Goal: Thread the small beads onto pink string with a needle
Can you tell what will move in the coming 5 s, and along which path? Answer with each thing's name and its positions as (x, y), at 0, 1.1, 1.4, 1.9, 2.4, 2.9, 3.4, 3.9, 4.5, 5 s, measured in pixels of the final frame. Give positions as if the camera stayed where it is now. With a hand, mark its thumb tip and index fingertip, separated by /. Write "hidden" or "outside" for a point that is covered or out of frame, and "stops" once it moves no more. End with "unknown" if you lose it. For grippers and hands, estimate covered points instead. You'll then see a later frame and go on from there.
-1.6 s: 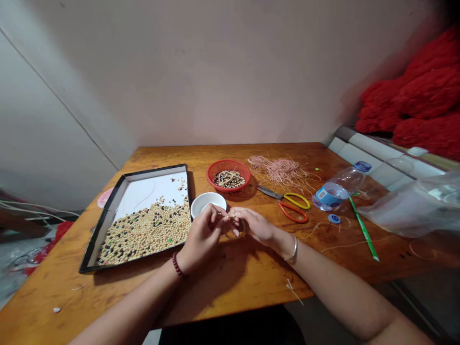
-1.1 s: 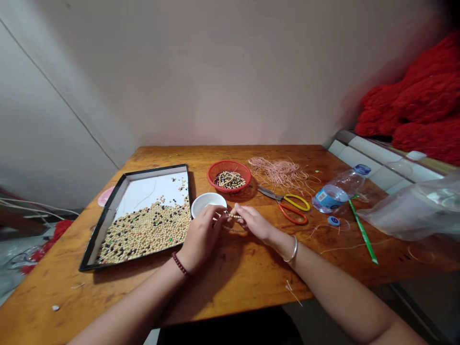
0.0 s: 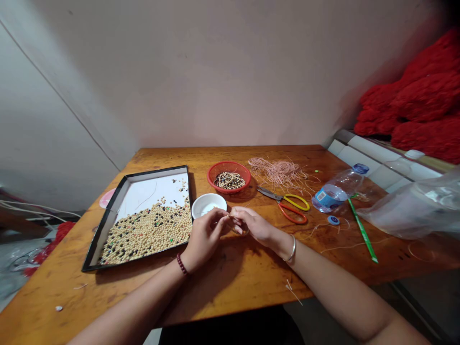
cream beaded bracelet: (234, 222) (230, 212) (232, 207) (232, 206) (225, 220) (240, 223) (240, 220) (238, 218) (236, 203) (228, 178)
left hand: (229, 219)/(231, 219) (218, 204)/(219, 210) (213, 202)/(215, 196) (217, 205)/(211, 204) (220, 204)/(219, 201) (241, 243)/(251, 236) (228, 219)/(225, 212) (227, 217)/(227, 206) (223, 215)/(225, 208) (225, 222)/(230, 212)
right hand: (233, 213)/(239, 222) (236, 205)/(234, 202) (244, 197)/(241, 194) (256, 188)/(246, 188) (235, 209)/(228, 211) (234, 206)/(226, 221) (235, 211)/(224, 213) (238, 205)/(230, 210) (243, 189)/(239, 192) (237, 166)/(238, 167)

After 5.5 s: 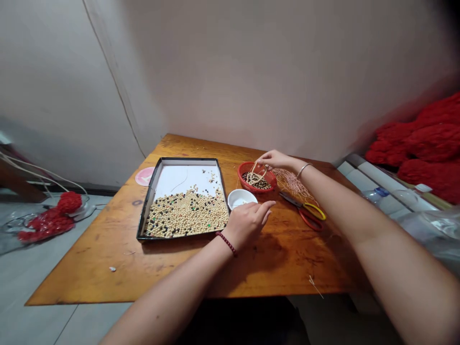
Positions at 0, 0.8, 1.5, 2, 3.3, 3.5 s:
pink string with needle: hidden hidden hidden (345, 239) (320, 243) (361, 271)
left hand: (267, 213)/(272, 203) (265, 212)/(269, 203) (259, 203)/(259, 195) (263, 203)/(260, 193) (283, 234)/(282, 233) (277, 217)/(272, 216)
right hand: (256, 163)/(256, 165) (286, 162)/(284, 161) (289, 190)/(286, 189) (342, 238)/(340, 238) (297, 243)/(291, 239) (325, 244)/(316, 250)

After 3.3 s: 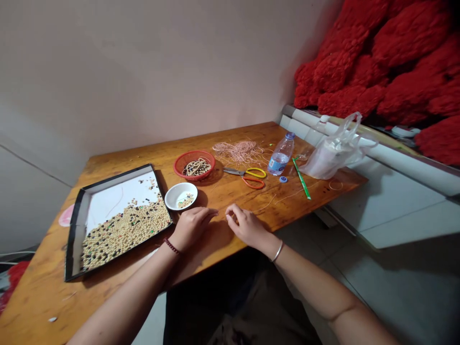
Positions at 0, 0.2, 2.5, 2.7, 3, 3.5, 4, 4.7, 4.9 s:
pink string with needle: (225, 216) (253, 223) hidden hidden hidden (247, 224) (207, 190) (193, 200) (195, 193)
left hand: (214, 215)/(217, 214) (202, 205)/(201, 204) unknown
right hand: (228, 217)/(225, 216) (249, 208)/(247, 215) unknown

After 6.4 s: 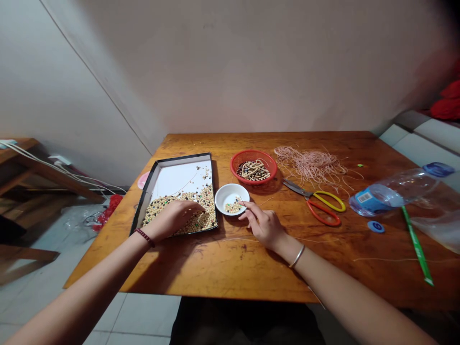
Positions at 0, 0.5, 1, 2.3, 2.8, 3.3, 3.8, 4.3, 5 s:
pink string with needle: (239, 202) (237, 203) (237, 204) (248, 201) (240, 210) (240, 211) (239, 213) stops
pinch of small beads: hidden (201, 197) (202, 194) (206, 195) (231, 205) (232, 207) (232, 207) (232, 206) (233, 212)
left hand: (194, 211)/(203, 212) (206, 198)/(206, 200) (206, 195)/(205, 199) (212, 192)/(211, 191) (230, 207)/(229, 203) (229, 209)/(226, 202) (228, 210)/(228, 203) stops
right hand: (247, 213)/(239, 202) (246, 214)/(238, 204) (245, 214)/(237, 202) (253, 203)/(246, 200) (246, 213)/(240, 213) (249, 215)/(243, 215) (248, 215)/(242, 215) (249, 215)/(243, 215) (245, 217)/(239, 216)

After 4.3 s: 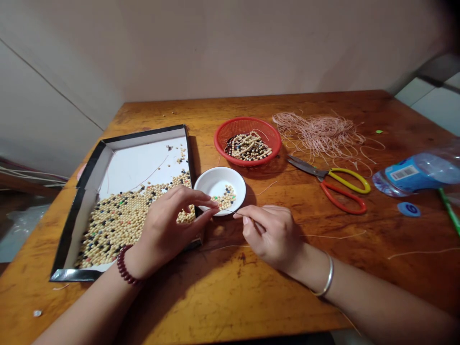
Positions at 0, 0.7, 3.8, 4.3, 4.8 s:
pink string with needle: (230, 215) (227, 217) (234, 203) (232, 200) (244, 198)
pinch of small beads: (217, 208) (220, 219) hidden hidden hidden
right hand: (245, 219)/(236, 218) (240, 222)/(231, 219) (239, 208)/(230, 212) (247, 195)/(225, 205) (248, 193)/(242, 200)

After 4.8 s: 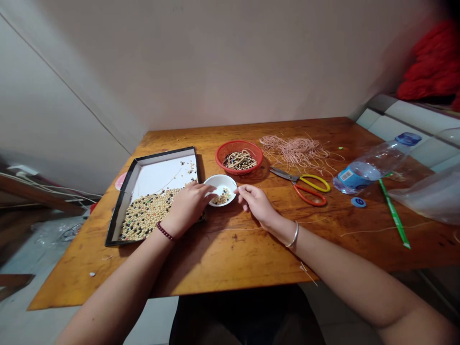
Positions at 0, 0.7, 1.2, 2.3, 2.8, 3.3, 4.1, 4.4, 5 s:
pink string with needle: (234, 193) (231, 196) (231, 198) (230, 201) (228, 200) (233, 194) (230, 198) stops
left hand: (216, 193)/(215, 189) (221, 206)/(222, 202) (221, 207)/(220, 208) (224, 199)/(223, 199) (223, 199)/(226, 195) (221, 204)/(219, 195) (221, 207)/(221, 207) (221, 203)/(220, 205) (223, 198)/(221, 197)
right hand: (237, 188)/(234, 195) (232, 195)/(229, 202) (231, 195)/(230, 203) (233, 200)/(231, 207) (230, 199)/(226, 205) (234, 190)/(229, 200) (231, 195)/(229, 203) stops

